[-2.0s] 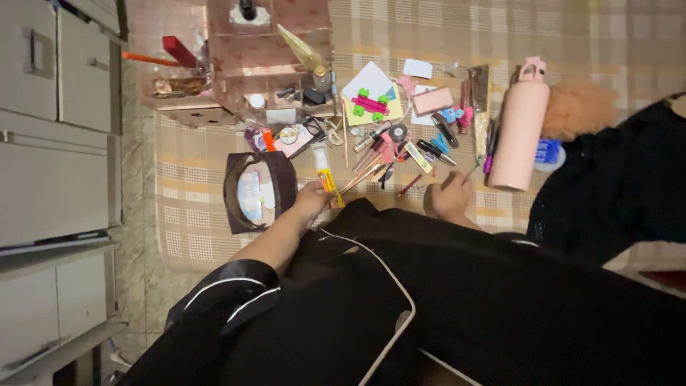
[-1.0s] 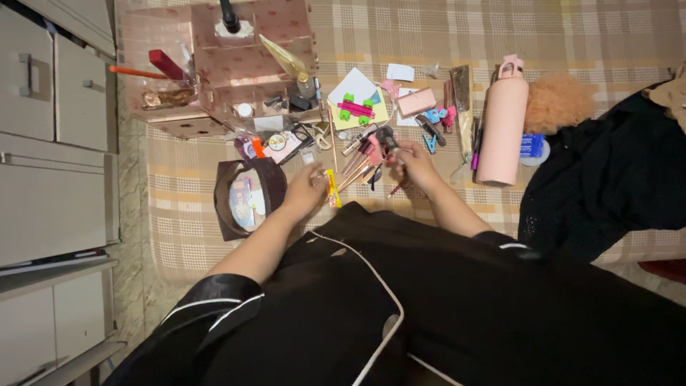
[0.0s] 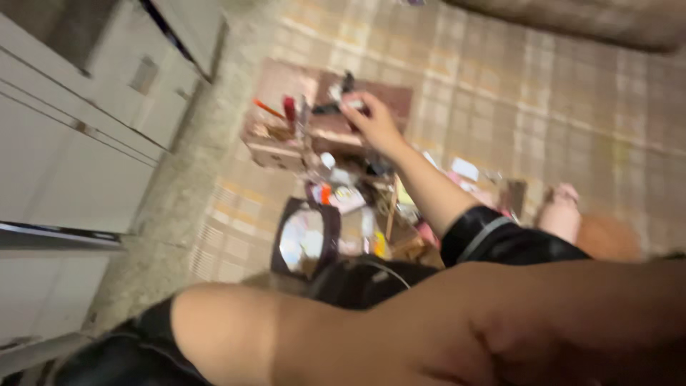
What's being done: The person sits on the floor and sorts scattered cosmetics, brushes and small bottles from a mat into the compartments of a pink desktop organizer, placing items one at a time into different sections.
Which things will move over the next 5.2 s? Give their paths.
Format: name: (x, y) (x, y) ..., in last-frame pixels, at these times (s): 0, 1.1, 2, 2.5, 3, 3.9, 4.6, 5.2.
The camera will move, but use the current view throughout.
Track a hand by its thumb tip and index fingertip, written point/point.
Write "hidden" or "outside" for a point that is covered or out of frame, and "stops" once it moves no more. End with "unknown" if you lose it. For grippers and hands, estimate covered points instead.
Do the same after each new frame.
black and silver makeup tube: (337, 107) (301, 84) (283, 92) (276, 98) (274, 97) (268, 89) stops
small pale yellow box: hidden hidden hidden hidden hidden hidden (450, 246) (436, 262)
blue clip: (476, 239) (476, 239) (476, 239) (476, 239) (476, 239) (476, 239) (476, 239) (448, 233)
left hand: (539, 320)/(587, 319) (461, 290)/(461, 290) (449, 322)/(468, 303) (402, 241)/(397, 250) (441, 317)/(462, 301) (384, 183)/(390, 166) (355, 245)/(356, 242) (350, 250)/(350, 245)
right hand: (341, 109)/(341, 102) (302, 81)/(309, 73) (287, 87)/(292, 78) (284, 98)/(267, 70) (288, 97)/(263, 77) (449, 215)/(463, 200) (442, 246)/(470, 228) (433, 245)/(438, 237)

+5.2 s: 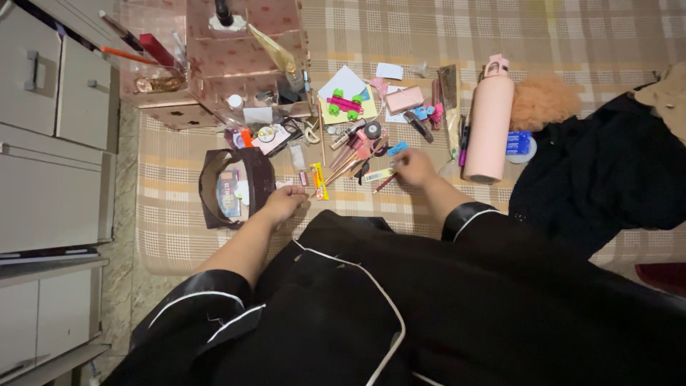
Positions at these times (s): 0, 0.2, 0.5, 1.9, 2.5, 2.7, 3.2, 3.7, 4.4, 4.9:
long dark hair clip: (419, 127) (419, 127) (419, 127) (381, 130) (336, 115) (304, 106) (199, 86) (173, 87) (160, 85) (160, 85)
left hand: (308, 194)/(308, 190) (306, 198)/(307, 193) (304, 204)/(305, 200) (326, 172)/(329, 172) (323, 105)/(331, 99) (297, 103)/(295, 97) (202, 94)/(193, 84) (180, 98)/(178, 94) (181, 122)/(165, 90) (240, 173)/(232, 145)
right hand: (389, 166)/(394, 157) (409, 157)/(423, 137) (423, 154)/(440, 136) (391, 137)/(381, 133) (354, 116)/(346, 119) (324, 104)/(318, 106) (231, 94)/(227, 84) (209, 99)/(206, 91) (286, 111)/(281, 97) (452, 145)/(482, 117)

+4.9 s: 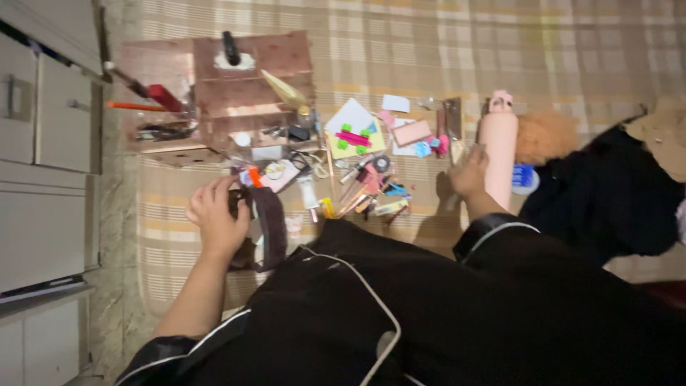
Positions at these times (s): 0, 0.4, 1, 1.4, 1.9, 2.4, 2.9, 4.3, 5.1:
wooden comb in clear wrapper: (454, 131) (451, 131) (441, 154) (421, 130) (375, 120) (318, 36) (294, 32) (299, 54) (299, 54)
small round black jar: (382, 163) (382, 163) (382, 163) (382, 163) (382, 163) (382, 163) (382, 163) (382, 163) (372, 153)
left hand: (244, 206)/(235, 180) (246, 218)/(240, 192) (255, 221)/(249, 196) (325, 183)/(319, 162) (352, 175)/(344, 151) (316, 177)/(315, 172) (316, 188)/(316, 186) (307, 200)/(309, 198) (300, 206)/(303, 206)
right hand: (449, 166)/(478, 139) (418, 161)/(447, 133) (415, 172)/(433, 153) (398, 152)/(401, 138) (349, 145)/(345, 140) (347, 62)/(358, 48) (338, 26)/(325, 3) (391, 162)/(411, 137) (347, 159)/(349, 160)

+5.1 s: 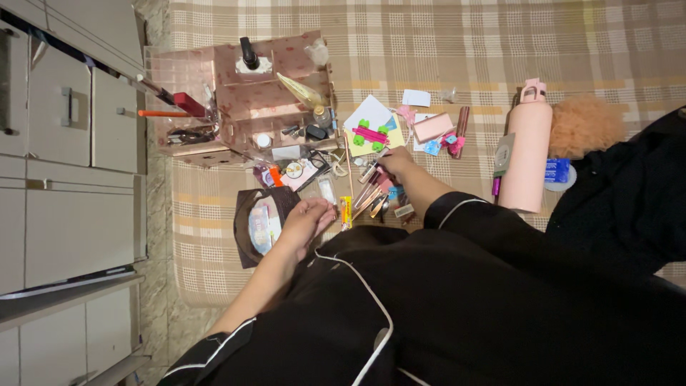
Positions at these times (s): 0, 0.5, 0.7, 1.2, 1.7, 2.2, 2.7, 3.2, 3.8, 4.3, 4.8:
small round black jar: (392, 150) (387, 144) (374, 137) (347, 124) (334, 135) (289, 144) (250, 147) (242, 146) (221, 185) (236, 191) (222, 175)
pink organizer drawer: (209, 158) (209, 158) (209, 158) (209, 158) (209, 158) (209, 158) (225, 153) (226, 155) (227, 176) stops
left hand: (323, 204)/(326, 204) (327, 203)/(329, 202) (329, 200)/(332, 198) (323, 182)/(330, 183) (333, 129)/(339, 129) (260, 136)/(269, 132) (221, 140)/(226, 134) (243, 148)/(247, 145) (242, 187)/(256, 186) (249, 188)/(259, 181) (250, 192)/(259, 185)
right hand: (370, 156)/(374, 157) (394, 134)/(384, 140) (379, 135)/(372, 135) (360, 132)/(361, 117) (350, 132)/(349, 125) (311, 136)/(307, 125) (286, 142)/(283, 134) (277, 141)/(278, 135) (255, 183)/(246, 170) (268, 182)/(260, 178) (259, 188)/(260, 187)

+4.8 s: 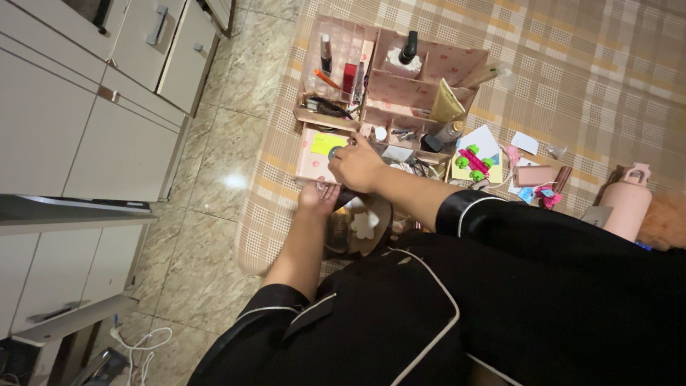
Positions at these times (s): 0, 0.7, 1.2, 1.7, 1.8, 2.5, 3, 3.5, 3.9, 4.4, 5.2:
round sunglasses: hidden hidden hidden (463, 219) (463, 219) (485, 184) (485, 178) (442, 158) (421, 145) (455, 79) (461, 61)
left hand: (315, 174)/(326, 170) (313, 153)/(329, 154) (372, 191)/(372, 184) (397, 214)/(387, 202) (396, 212)/(388, 203) (421, 189)/(417, 182) (463, 187)/(464, 183) (429, 170)/(425, 161) (406, 155)/(405, 146) (385, 155)/(383, 143) (381, 157)/(378, 149)
right hand: (338, 175)/(338, 174) (403, 172)/(401, 163) (463, 220)/(475, 209) (443, 210)/(448, 214) (453, 207)/(449, 216) (488, 171)/(486, 175) (494, 170)/(487, 154) (449, 156)/(448, 146) (431, 138)/(453, 118) (467, 72)/(486, 46) (472, 51)/(480, 31)

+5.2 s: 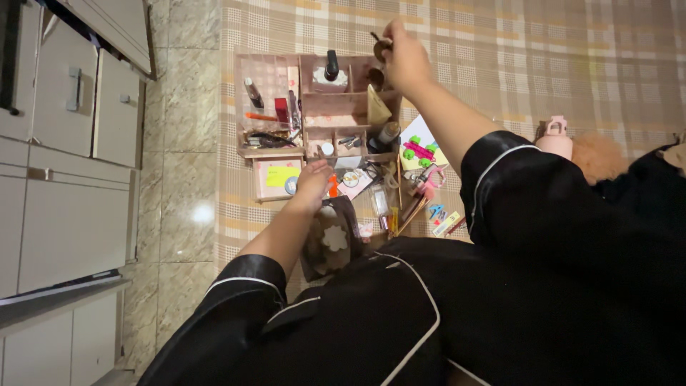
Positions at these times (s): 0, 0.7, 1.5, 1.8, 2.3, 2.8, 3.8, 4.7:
round sunglasses: (379, 63) (379, 71) (378, 80) stops
rose-gold makeup brushes: (414, 210) (414, 210) (414, 210) (414, 210) (411, 205) (424, 215) (421, 179) (407, 164)
dark red lip gloss tube: hidden hidden hidden (409, 188) (409, 188) (425, 195) (387, 157) (370, 143)
left hand: (333, 165)/(329, 158) (332, 170)/(328, 163) (338, 181)/(335, 170) (339, 197)/(335, 184) (331, 209)/(328, 195) (336, 205)/(332, 193) (390, 160)/(392, 158) (386, 159)/(374, 149)
right hand: (387, 51)/(389, 33) (363, 84)/(360, 69) (383, 199)/(382, 194) (404, 227)/(414, 210) (371, 206)/(374, 199) (409, 202)/(407, 200) (403, 188)/(415, 181) (386, 144)/(382, 136)

